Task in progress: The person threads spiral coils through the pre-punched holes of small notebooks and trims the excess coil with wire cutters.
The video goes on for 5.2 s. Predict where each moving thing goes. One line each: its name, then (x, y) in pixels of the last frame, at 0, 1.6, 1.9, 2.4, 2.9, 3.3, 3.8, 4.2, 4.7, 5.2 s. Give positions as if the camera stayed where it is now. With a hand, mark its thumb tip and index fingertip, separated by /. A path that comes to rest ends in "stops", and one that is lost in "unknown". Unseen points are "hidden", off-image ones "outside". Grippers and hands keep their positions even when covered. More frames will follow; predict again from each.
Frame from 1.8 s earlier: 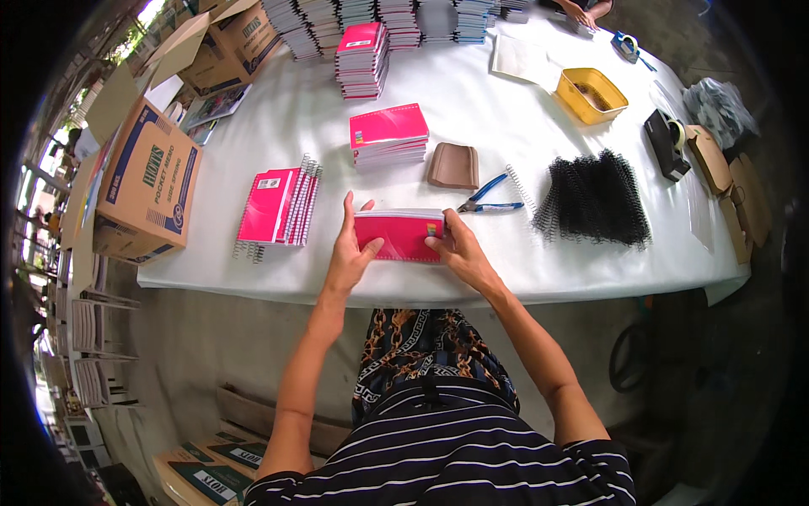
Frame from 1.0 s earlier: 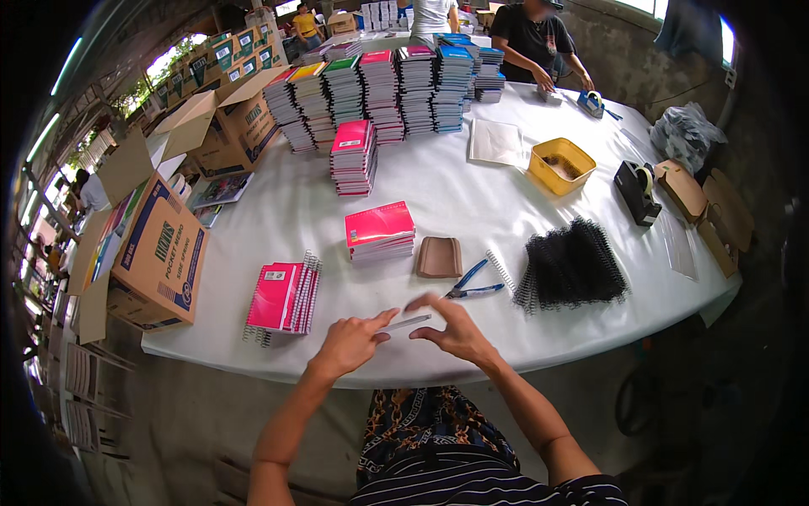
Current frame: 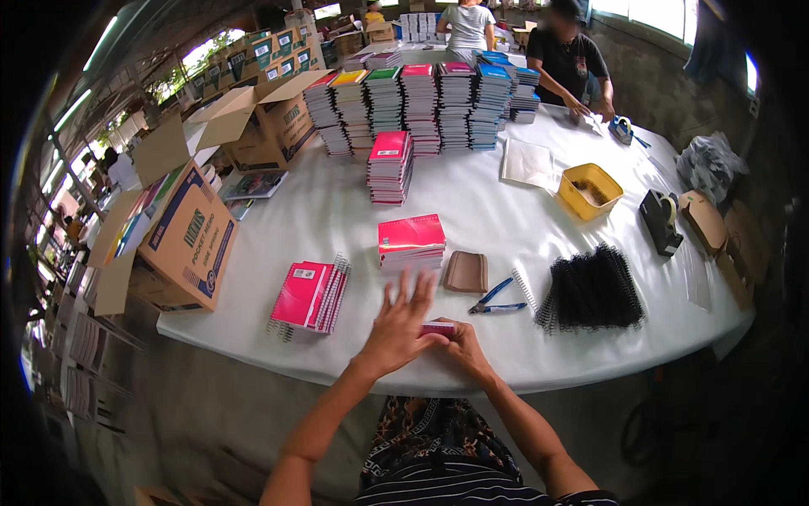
brown rubber pad: (465, 272) (465, 272) (465, 272) (465, 272) (465, 267) (456, 308) (439, 309) (442, 298) (426, 308) (419, 301)
black spiral coil: (525, 290) (481, 309) (479, 310) (492, 317) (479, 344) (487, 323) (472, 326) (460, 317) (443, 324) (433, 319)
left hand: (438, 331)/(425, 275) (435, 324)/(444, 290) (437, 326)/(445, 290) (445, 326)/(450, 288) (443, 347)/(450, 305) (425, 338)/(425, 289) (424, 335)/(418, 287) (421, 327)/(409, 273) (415, 325)/(387, 279) (410, 322)/(391, 284)
right hand: (430, 339)/(424, 335) (457, 319)/(457, 307) (457, 321)/(455, 309) (457, 317)/(460, 307) (465, 295)/(458, 268) (462, 314)/(442, 307) (453, 312)/(433, 302) (458, 301)/(440, 295) (448, 300)/(431, 299) (435, 302)/(426, 295)

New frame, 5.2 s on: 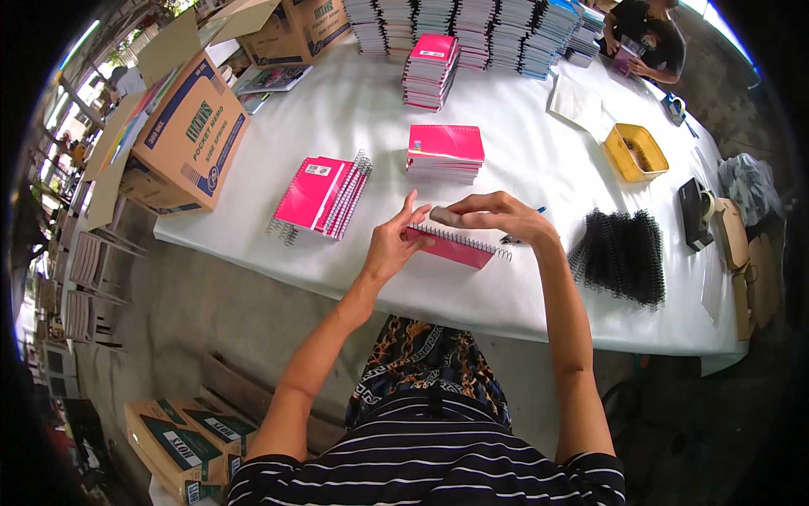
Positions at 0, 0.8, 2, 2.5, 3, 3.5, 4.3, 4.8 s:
pink pocket notebook: (450, 247) (448, 212) (316, 191) (308, 193) stops
pink pocket notebook: (445, 142) (445, 142) (445, 142) (459, 140) (449, 198) (451, 238) (436, 248) (439, 243)
brown rubber pad: (449, 216) (514, 182) stops
black spiral coil: (460, 239) (452, 208) (338, 197) (328, 197) stops
left hand: (432, 238)/(417, 192) (438, 230)/(434, 193) (327, 232)/(329, 180) (402, 205)/(391, 154) (424, 198)/(393, 149) (465, 247)/(470, 195) (459, 247)/(475, 219) (458, 242)/(471, 208)
right hand: (467, 221)/(456, 211) (502, 248)/(507, 226) (488, 167)/(494, 158) (481, 142)/(493, 146) (477, 203)/(486, 200) (461, 253)/(460, 239) (591, 207)/(598, 207) (579, 196)/(584, 187)

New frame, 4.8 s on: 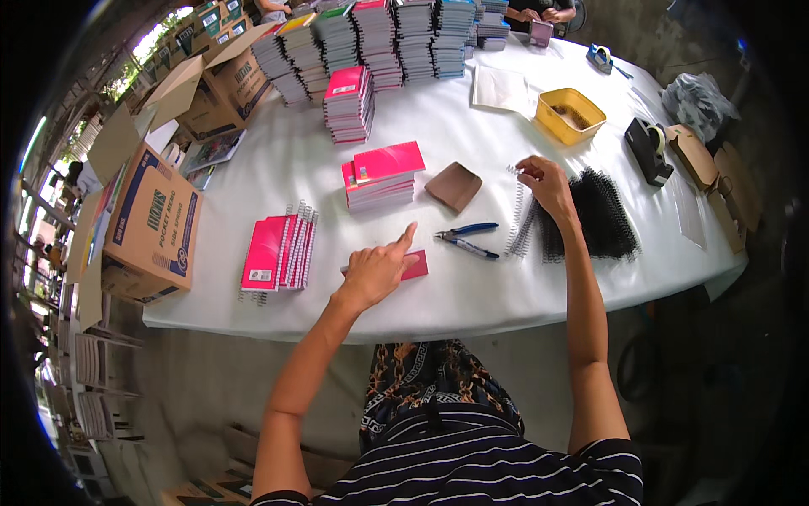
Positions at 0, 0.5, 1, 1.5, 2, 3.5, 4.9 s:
brown rubber pad: (453, 186) (453, 186) (453, 186) (453, 186) (453, 186) (415, 252) (439, 203)
black spiral coil: (520, 202) (522, 174) (461, 236) (457, 240) (449, 265) (443, 265) (406, 254)
left hand: (414, 259)/(417, 224) (418, 259)/(417, 224) (418, 260)/(417, 227) (413, 260)/(418, 225) (424, 281)/(431, 248) (400, 274)/(393, 219) (387, 257)/(385, 232)
right hand: (522, 178)/(524, 168) (524, 174)/(524, 166) (455, 238)/(448, 230) (446, 253)/(442, 246) (432, 263)/(443, 264) (432, 245)/(406, 237) (445, 212)/(447, 197)

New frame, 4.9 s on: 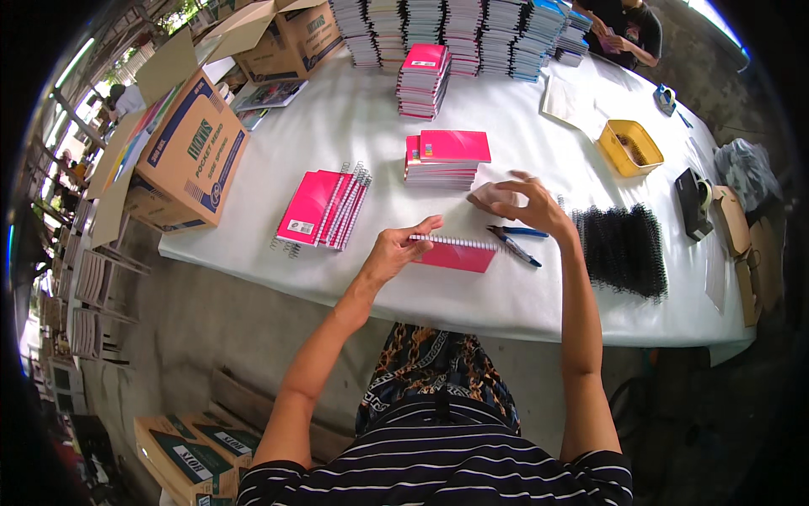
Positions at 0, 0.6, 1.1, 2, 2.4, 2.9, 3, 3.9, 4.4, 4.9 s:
pink pocket notebook: (453, 254) (434, 222) (428, 220) (298, 208) stops
pink pocket notebook: (454, 145) (454, 145) (454, 145) (454, 145) (459, 145) (428, 252) stops
blue-handled wire cutters: (513, 239) (457, 263) (452, 264) (488, 238) stops
black spiral coil: (454, 240) (446, 224) (438, 219) (321, 211) stops
black spiral coil: hidden hidden hidden hidden hidden hidden hidden (566, 209) (518, 235) (510, 239)
left hand: (429, 240)/(430, 214) (438, 251)/(431, 214) (429, 245)/(426, 206) (301, 206)/(298, 182) (324, 193)/(302, 152) (413, 259)/(396, 208) (411, 252)/(388, 202) (449, 254)/(454, 215) (447, 248)/(461, 213) (445, 248)/(460, 214)
right hand: (494, 208)/(498, 194) (461, 276)/(462, 255) (460, 258)/(452, 260) (436, 163)/(436, 150) (475, 141)/(486, 148) (444, 256)/(453, 247) (445, 258)/(451, 249) (557, 208)/(556, 206) (500, 239)/(495, 227) (496, 247)/(489, 235)

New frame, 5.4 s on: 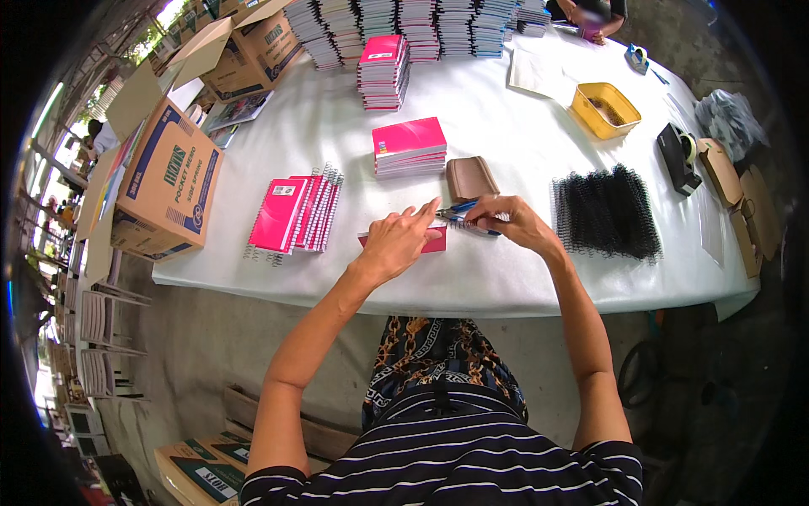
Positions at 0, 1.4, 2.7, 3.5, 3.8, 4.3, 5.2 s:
pink pocket notebook: (407, 239) (400, 254) (415, 236) (421, 234) (424, 238) (407, 200) (413, 206)
brown rubber pad: (471, 178) (448, 228) (431, 205) (406, 213) (478, 177) (517, 177) (517, 177)
blue-handled wire cutters: (463, 215) (463, 215) (463, 215) (463, 215) (463, 215) (459, 208) (435, 244)
black spiral coil: (493, 220) (478, 263) (448, 235) (424, 224) (421, 226) (413, 199) (421, 202)
left hand: (426, 236)/(432, 199) (416, 257)/(412, 200) (414, 234)/(369, 175) (409, 229)/(370, 179) (401, 230)/(405, 212) (403, 225)/(397, 191) (413, 236)/(406, 197)
right hand: (479, 230)/(469, 220) (456, 232)/(438, 224) (447, 204)/(428, 197) (428, 217)/(423, 209) (486, 193)/(487, 174) (467, 226)/(467, 200) (435, 263)/(425, 236)

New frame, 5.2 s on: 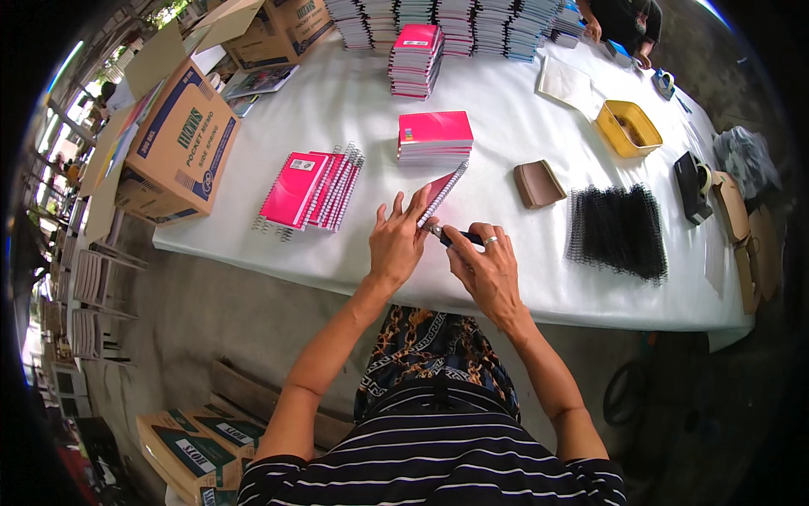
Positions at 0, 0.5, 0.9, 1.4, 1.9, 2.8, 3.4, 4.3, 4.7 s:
pink pocket notebook: (436, 196) (384, 177) (306, 182) stops
pink pocket notebook: (435, 126) (435, 126) (435, 126) (449, 125) (442, 230) (431, 235) stops
blue-handled wire cutters: (455, 237) (463, 214) (495, 215) stops
black spiral coil: (444, 194) (390, 176) (328, 186) stops
black spiral coil: hidden hidden hidden hidden hidden (584, 194) (563, 202) (534, 210) (531, 212)
left hand: (431, 227)/(429, 186) (385, 195)/(384, 154) (320, 219)/(311, 164) (409, 184)/(366, 130) (435, 228)/(400, 166) (452, 237)/(468, 204) (456, 231)/(468, 199) stops
right hand: (451, 256)/(446, 228) (470, 217)/(460, 211) (468, 136)/(479, 133) (469, 132)/(481, 135) (464, 241)/(464, 228) (585, 202)/(591, 201) (570, 194)/(568, 184) (500, 220)/(497, 221) (487, 228)/(490, 226)

